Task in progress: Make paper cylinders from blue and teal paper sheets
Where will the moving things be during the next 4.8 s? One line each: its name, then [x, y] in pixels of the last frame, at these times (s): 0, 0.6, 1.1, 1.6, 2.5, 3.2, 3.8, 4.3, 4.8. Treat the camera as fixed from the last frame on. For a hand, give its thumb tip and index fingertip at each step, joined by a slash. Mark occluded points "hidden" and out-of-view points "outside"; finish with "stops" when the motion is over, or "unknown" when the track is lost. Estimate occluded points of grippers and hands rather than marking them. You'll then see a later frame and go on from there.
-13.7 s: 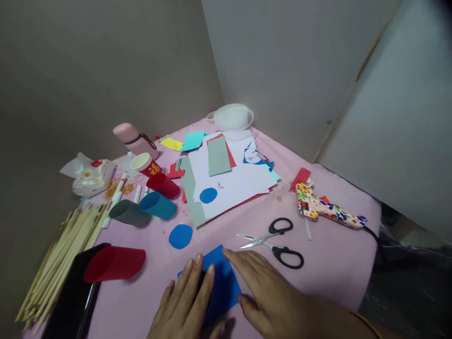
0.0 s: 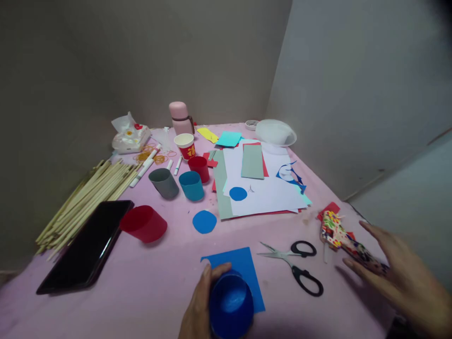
dark blue paper cylinder: hidden [235, 296] [235, 293] [237, 297] [236, 296] [236, 294] [234, 293] [243, 282] [265, 273]
right hand: [347, 258]/[353, 225] [254, 309]/[249, 273] [253, 308]/[248, 273] [251, 308]/[246, 275] outside/[241, 292] [263, 320]/[259, 267] [268, 296]/[262, 260] [274, 286]/[273, 254] [288, 273]/[284, 248]

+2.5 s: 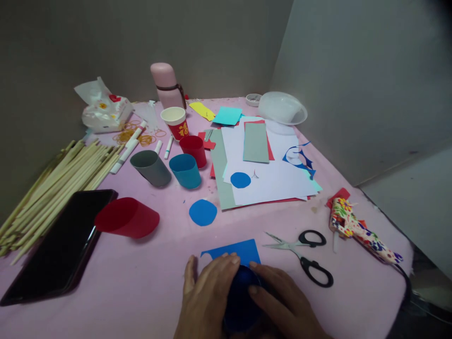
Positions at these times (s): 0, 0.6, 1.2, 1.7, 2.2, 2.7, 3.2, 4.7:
dark blue paper cylinder: [242, 298] [242, 296] [241, 296] [255, 294] [280, 278] [283, 278] [274, 284] [283, 290]
blue square paper sheet: [236, 262] [238, 268] [238, 273] [245, 269] stops
left hand: [248, 307]/[237, 264] [240, 302]/[232, 263] [231, 302]/[205, 274] [252, 306]/[263, 271] [290, 286]/[298, 232] [291, 287]/[300, 231] [294, 296]/[283, 230] [299, 306]/[298, 231]
right hand: outside/[247, 293] [276, 328]/[270, 268] [280, 299]/[270, 257] [285, 284]/[283, 251] [302, 273]/[299, 247] [312, 277]/[301, 252] [300, 279]/[293, 254] [273, 278]/[254, 265]

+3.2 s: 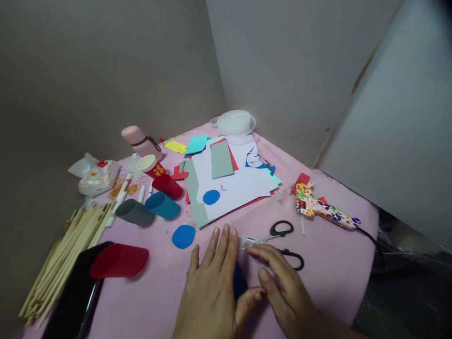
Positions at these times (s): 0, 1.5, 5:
dark blue paper cylinder: [235, 284] [236, 286] [191, 239]
blue square paper sheet: [239, 282] [239, 282] [206, 244]
left hand: [259, 290]/[238, 235] [261, 297]/[238, 233] [178, 245]/[178, 251]
right hand: [259, 273]/[248, 253] [249, 280]/[233, 273] [207, 231]/[217, 243]

